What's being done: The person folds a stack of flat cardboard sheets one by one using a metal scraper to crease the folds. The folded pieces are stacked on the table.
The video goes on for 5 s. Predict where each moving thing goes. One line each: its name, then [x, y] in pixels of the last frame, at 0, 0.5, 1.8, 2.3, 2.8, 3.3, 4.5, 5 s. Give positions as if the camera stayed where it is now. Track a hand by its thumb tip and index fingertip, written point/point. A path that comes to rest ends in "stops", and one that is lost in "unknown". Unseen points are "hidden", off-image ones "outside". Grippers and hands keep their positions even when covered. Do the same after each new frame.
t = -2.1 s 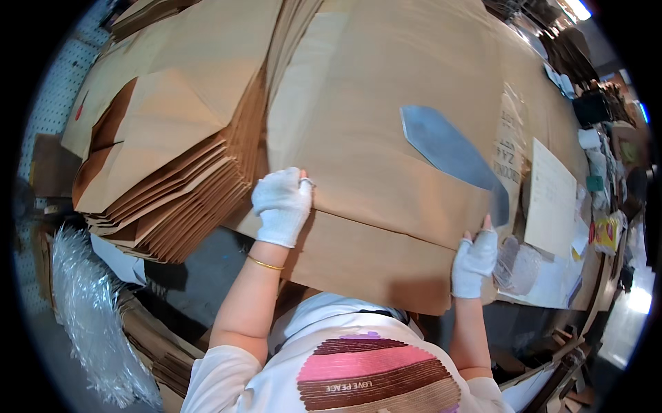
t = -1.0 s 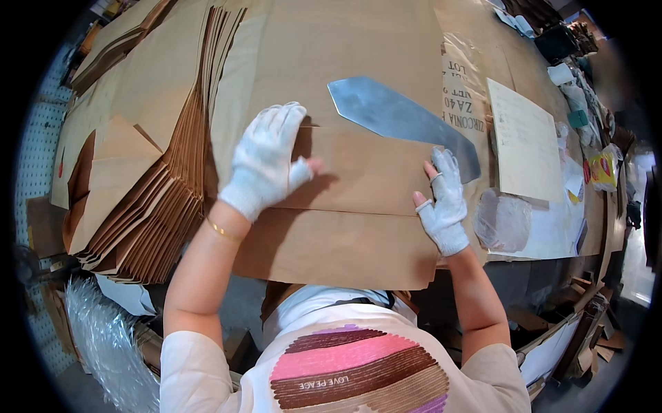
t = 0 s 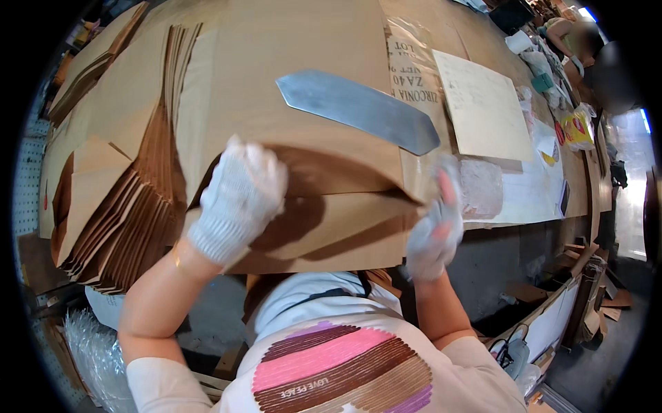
flat metal scraper: [360, 108] [360, 108] [360, 108] [360, 108] [350, 84] [289, 197] [299, 190] [301, 194]
left hand: [254, 179]/[263, 171] [348, 227]/[361, 213] [235, 213]/[235, 176] [263, 224]/[253, 179] [304, 195]/[295, 144] [255, 243]/[251, 210] [246, 240]/[243, 207] [251, 248]/[250, 212]
right hand: [414, 219]/[390, 185] [432, 181]/[391, 161] [317, 184]/[327, 139] [322, 176]/[326, 135] [397, 98]/[415, 94] [348, 168]/[357, 162] [307, 211]/[305, 173] [305, 217]/[307, 176]

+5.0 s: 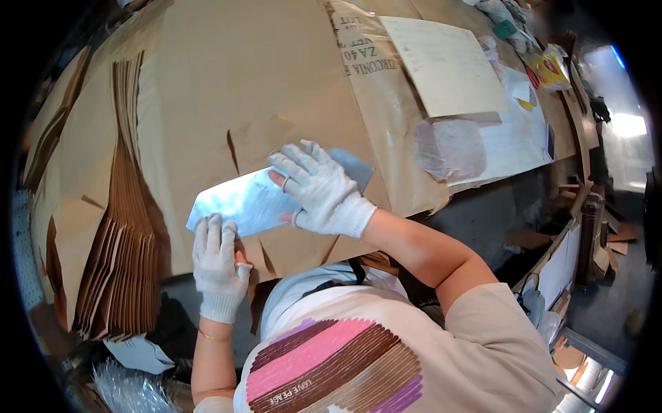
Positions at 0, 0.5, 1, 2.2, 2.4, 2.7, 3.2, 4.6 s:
flat metal scraper: [275, 192] [269, 188] [272, 163] [305, 75] [337, 89] stops
brown paper bag sheet: [261, 112] [258, 109] [261, 105] [242, 109] [215, 120] [62, 173] [78, 175] [78, 175]
brown paper bag sheet: hidden hidden hidden hidden [185, 21] [185, 21] [223, 106] [240, 115]
left hand: [240, 257]/[231, 222] [241, 233]/[236, 229] [237, 191]/[209, 160] [184, 223]/[182, 221] [129, 196]/[131, 186] unknown
right hand: [286, 214]/[279, 172] [339, 199]/[342, 189] [317, 165]/[333, 129] [342, 142]/[341, 122] [331, 165]/[339, 160] [114, 147]/[107, 129] [229, 228]/[209, 199] [374, 175]/[368, 168]

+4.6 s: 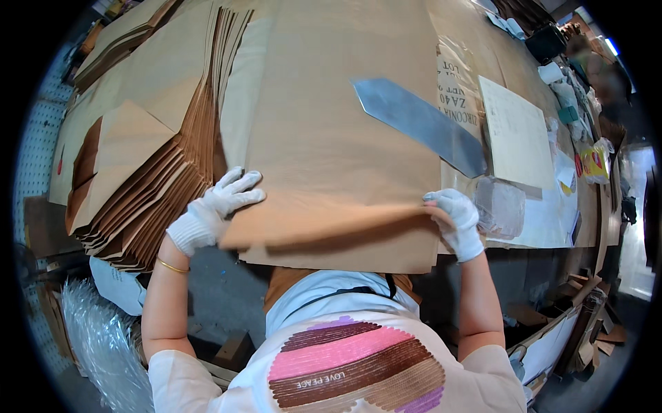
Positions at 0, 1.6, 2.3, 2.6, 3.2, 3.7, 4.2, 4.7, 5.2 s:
flat metal scraper: [422, 122] [422, 122] [422, 122] [422, 122] [422, 122] [422, 122] [422, 122] [422, 122] [410, 113]
brown paper bag sheet: [341, 114] [348, 111] [347, 105] [353, 100] [364, 134] [368, 122] [360, 123] [340, 124] [343, 123]
left hand: [235, 209]/[254, 192] [320, 201]/[316, 148] [315, 193]/[298, 141] [308, 142]/[301, 113] [348, 253]/[361, 232] [359, 207]/[365, 184] [357, 172]/[355, 134] [297, 212]/[285, 165] [310, 217]/[301, 168]
right hand: [430, 209]/[429, 202] [375, 190]/[382, 145] [375, 226]/[382, 182] [342, 227]/[342, 207] [467, 218]/[429, 189] [391, 216]/[404, 174] [390, 216]/[405, 177] [363, 188]/[378, 146] [431, 142]/[450, 120]

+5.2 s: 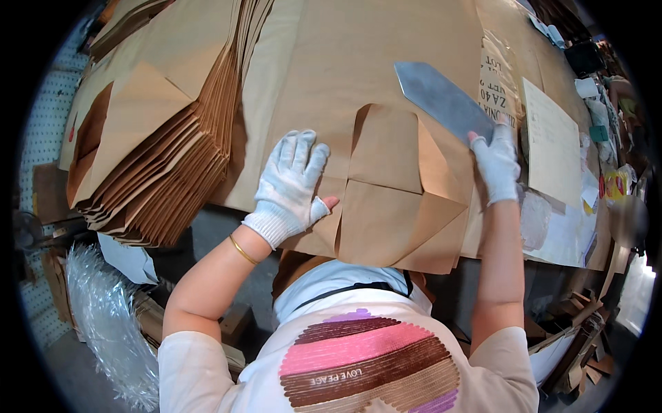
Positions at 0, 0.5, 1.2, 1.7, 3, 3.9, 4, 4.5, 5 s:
flat metal scraper: [447, 104] [375, 190] [360, 181] [371, 183] [380, 158] [364, 179] [394, 130] [452, 111] [452, 111]
brown paper bag sheet: [381, 105] [377, 92] [368, 96] [407, 104] [390, 96] [386, 91] [391, 82] [288, 77] [162, 83]
left hand: [333, 201]/[328, 148] [343, 187]/[322, 142] [313, 218]/[317, 182] [305, 222]/[314, 186] [336, 166]/[322, 121] [292, 179]/[276, 158] [287, 176]/[274, 158] [144, 77]/[149, 67] [111, 164]/[115, 167]
right hand: [466, 138]/[487, 118] [450, 167]/[454, 162] [407, 164]/[413, 159] [369, 207]/[380, 164] [414, 189]/[444, 161] [424, 185]/[447, 154] [446, 156]/[466, 140] [392, 146]/[395, 132] [207, 134]/[207, 121]

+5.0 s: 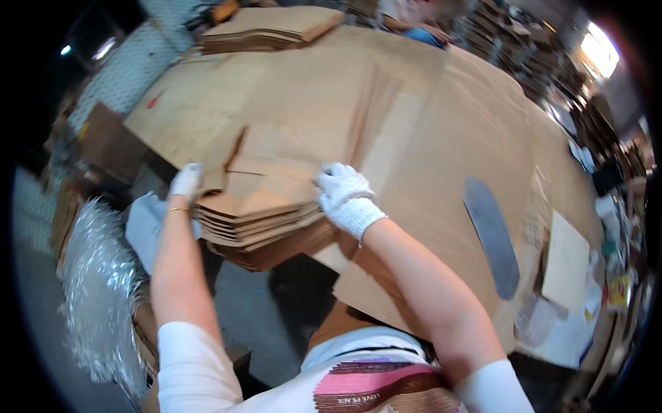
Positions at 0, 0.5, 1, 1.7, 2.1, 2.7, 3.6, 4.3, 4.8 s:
brown paper bag sheet: [290, 129] [307, 112] stops
brown paper bag sheet: [450, 176] [447, 220] [454, 227] [460, 208] [455, 201] [464, 205] [476, 206] [474, 228] [469, 223]
left hand: [199, 166]/[200, 170] [364, 263]/[376, 239] [375, 249]/[390, 232] [376, 229]/[363, 232] [376, 229]/[365, 236] [417, 251]/[438, 222] [439, 259]/[443, 214] [413, 293]/[419, 280] [455, 312]/[465, 306]
right hand: [324, 196]/[324, 185] [475, 306]/[499, 292] [492, 302]/[496, 298] [492, 288]/[491, 290] [494, 296]/[500, 296] [439, 270]/[455, 237] [462, 302]/[481, 274] [520, 321]/[500, 295] [497, 302]/[491, 278]

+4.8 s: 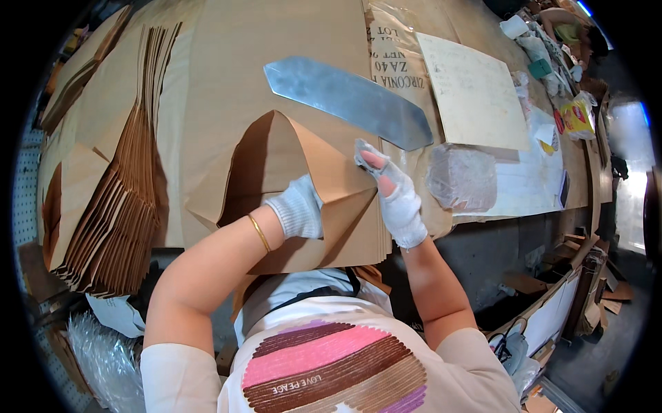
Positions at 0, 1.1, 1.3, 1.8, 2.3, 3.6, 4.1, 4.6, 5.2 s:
flat metal scraper: [350, 99] [350, 99] [350, 99] [350, 99] [350, 99] [286, 197] [275, 193] [271, 194] [282, 191]
brown paper bag sheet: [281, 108] [262, 116] [259, 118] [247, 122] [242, 119] [261, 115] [255, 114] [268, 114] [283, 110]
left hand: [340, 215]/[352, 200] [200, 205]/[213, 171] [212, 209]/[209, 169] [147, 210]/[174, 176] [237, 216]/[214, 174] [223, 224]/[201, 195] [239, 236]/[233, 204] [235, 239]/[230, 203] [229, 245]/[231, 207]
right hand: [377, 182]/[361, 153] [296, 178]/[306, 130] [296, 180]/[297, 137] [252, 219]/[240, 204] [265, 167]/[274, 162] [335, 171]/[340, 166] [323, 162]/[331, 157] [311, 171]/[311, 157] [285, 215]/[284, 172]

